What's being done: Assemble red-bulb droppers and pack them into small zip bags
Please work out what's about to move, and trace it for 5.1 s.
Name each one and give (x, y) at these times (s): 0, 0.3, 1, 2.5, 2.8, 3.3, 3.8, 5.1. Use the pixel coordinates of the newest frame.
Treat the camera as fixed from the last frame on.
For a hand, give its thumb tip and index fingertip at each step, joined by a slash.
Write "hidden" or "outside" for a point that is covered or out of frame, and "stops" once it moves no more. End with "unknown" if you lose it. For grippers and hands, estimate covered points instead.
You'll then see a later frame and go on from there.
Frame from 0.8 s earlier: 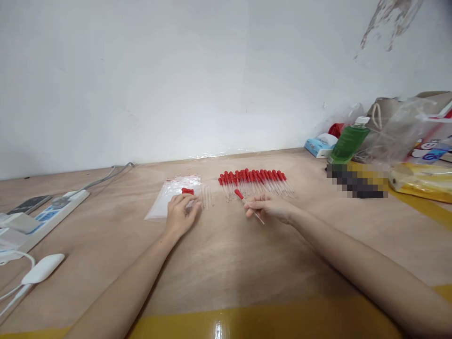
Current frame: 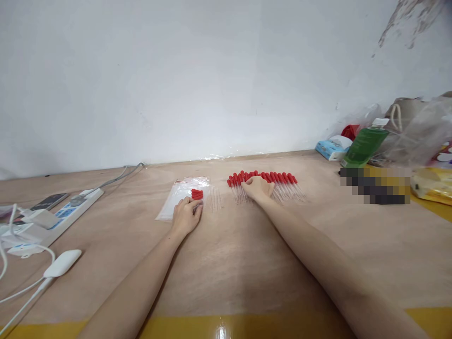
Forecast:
red rubber bulb: (197, 198) (195, 196) (207, 194) (234, 215) (235, 215) (234, 220) (237, 227) (229, 183)
left hand: (200, 206)/(203, 202) (197, 199)/(196, 195) (211, 204)/(212, 192) (235, 220)/(239, 214) (235, 220)/(239, 215) (238, 222)/(239, 222) (242, 228)/(244, 230) (210, 205)/(212, 199)
right hand: (243, 182)/(245, 188) (237, 185)/(239, 189) (228, 197)/(230, 199) (258, 220)/(253, 217) (258, 219)/(253, 217) (255, 226)/(250, 225) (260, 224)/(252, 226) (227, 189)/(233, 195)

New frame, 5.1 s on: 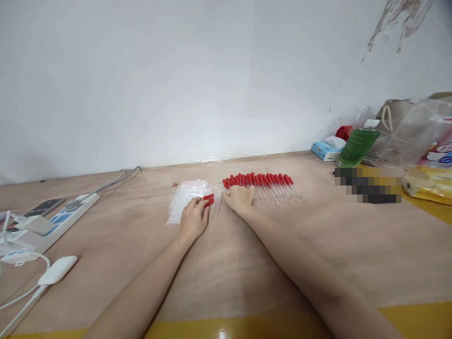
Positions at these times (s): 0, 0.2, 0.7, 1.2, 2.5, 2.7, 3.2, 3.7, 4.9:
red rubber bulb: (208, 203) (209, 203) (209, 202) (210, 201) (227, 224) (229, 230) (232, 235) (233, 188) hidden
clear dropper tube: hidden hidden (218, 206) (238, 199) (243, 224) (246, 227) (244, 232) (242, 201) hidden
left hand: (207, 207)/(210, 201) (207, 206)/(211, 204) (205, 206)/(211, 203) (208, 208)/(213, 197) (231, 226)/(233, 225) (235, 232)/(238, 232) (238, 237)/(240, 237) (208, 207)/(210, 199) (209, 209)/(212, 206)
right hand: (225, 191)/(230, 197) (218, 198)/(226, 201) (218, 205)/(222, 204) (241, 200)/(239, 199) (252, 224)/(245, 225) (253, 225)/(249, 227) (249, 230)/(250, 241) (241, 201)/(246, 211) (233, 211)/(235, 211)

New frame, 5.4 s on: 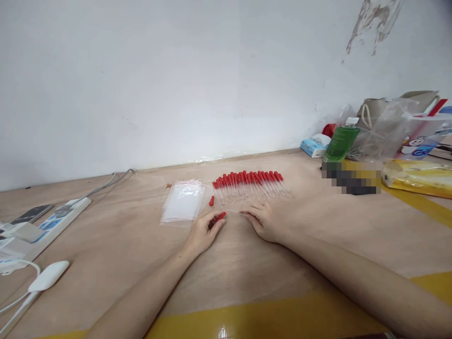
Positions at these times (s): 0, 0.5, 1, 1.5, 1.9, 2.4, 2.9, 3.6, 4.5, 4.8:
red rubber bulb: (220, 218) (219, 218) (222, 225) (224, 230) (224, 229) (230, 207) (257, 179) hidden hidden hidden
clear dropper tube: (237, 212) (236, 216) (239, 222) (239, 227) (238, 227) (245, 211) (264, 191) hidden hidden hidden
red rubber bulb: (212, 201) (212, 201) (212, 201) (212, 201) (212, 201) (212, 201) (212, 201) (213, 198) (217, 213) (223, 219)
clear dropper tube: hidden hidden hidden hidden hidden hidden hidden (218, 202) (233, 201) (245, 212)
left hand: (224, 221)/(225, 215) (223, 220)/(224, 215) (226, 225)/(230, 225) (231, 231)/(232, 232) (231, 230)/(232, 231) (220, 221)/(222, 212) (217, 218)/(220, 215) (213, 200)/(210, 202) (218, 216)/(221, 209) (229, 221)/(230, 219)
right hand: (247, 214)/(239, 213) (246, 218)/(238, 217) (245, 222)/(240, 223) (245, 225)/(243, 230) (241, 226)/(242, 231) (250, 211)/(248, 217) (261, 179)/(261, 184) (220, 200)/(223, 203) (234, 199)/(233, 200) (255, 215)/(247, 213)

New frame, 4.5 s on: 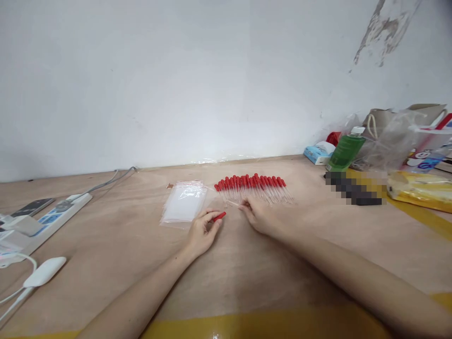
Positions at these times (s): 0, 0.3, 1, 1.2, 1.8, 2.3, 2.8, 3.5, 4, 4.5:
red rubber bulb: (219, 217) (224, 222) (229, 231) (229, 231) (229, 232) (228, 230) (204, 194) (218, 184) stops
clear dropper tube: (235, 204) (247, 217) (245, 230) (245, 228) (243, 231) (239, 230) (213, 214) (220, 199) (220, 199) hidden
small clear zip bag: (184, 204) (184, 204) (184, 204) (184, 204) (184, 204) (184, 204) (184, 204) (184, 204) (187, 200) (248, 206)
left hand: (219, 219)/(223, 212) (231, 225)/(231, 223) (233, 233)/(236, 233) (233, 234)/(237, 233) (234, 235)/(237, 234) (234, 231)/(235, 228) (213, 197)/(208, 192) (211, 185)/(208, 182) (193, 209)/(188, 200) (226, 217)/(228, 203)
right hand: (237, 202)/(235, 204) (257, 221)/(249, 218) (252, 228)/(243, 229) (251, 228)/(244, 229) (249, 230)/(244, 234) (243, 229)/(239, 234) (255, 222)/(250, 216) (258, 221)/(251, 217) (257, 222)/(252, 221) (258, 214)/(256, 205)

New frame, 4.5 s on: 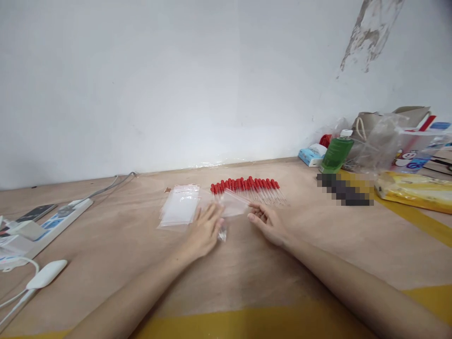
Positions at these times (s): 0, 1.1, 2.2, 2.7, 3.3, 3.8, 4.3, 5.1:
small clear zip bag: (230, 207) (237, 230) (240, 230) (241, 231) (241, 229) (237, 220) (235, 215) (238, 213)
red-bulb dropper: hidden (251, 178) (271, 210) (252, 222) (241, 232) (237, 221) stops
red-bulb dropper: hidden hidden hidden hidden hidden hidden (248, 182) (274, 191)
left hand: (219, 219)/(222, 206) (222, 248)/(233, 236) (221, 246)/(229, 228) (224, 245)/(230, 224) (225, 246)/(233, 229) (219, 237)/(221, 236) (219, 235)/(225, 226) (220, 236)/(229, 227)
right hand: (249, 216)/(248, 207) (248, 176)/(249, 177) (278, 203)/(281, 204) (260, 224)/(261, 221) (255, 230)/(252, 232) (261, 222)/(259, 225) (246, 181)/(245, 180) (282, 179)/(281, 178)

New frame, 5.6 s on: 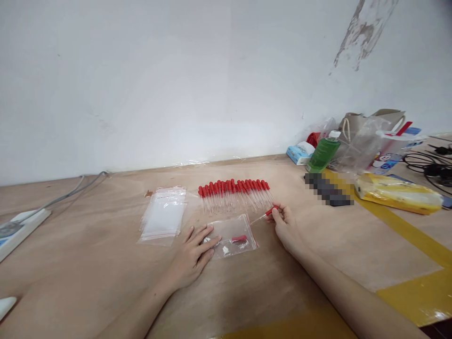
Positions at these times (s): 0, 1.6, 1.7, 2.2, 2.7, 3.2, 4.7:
red-bulb dropper: (266, 216) (232, 240) stops
red-bulb dropper: hidden (258, 190) (261, 200) (262, 214) (250, 224) (238, 233) (233, 235)
right hand: (273, 208)/(272, 206) (252, 193)/(250, 183) (259, 200)/(262, 184) (259, 215)/(269, 208) (258, 222)/(260, 220) (249, 233)/(247, 229) (266, 206)/(278, 191)

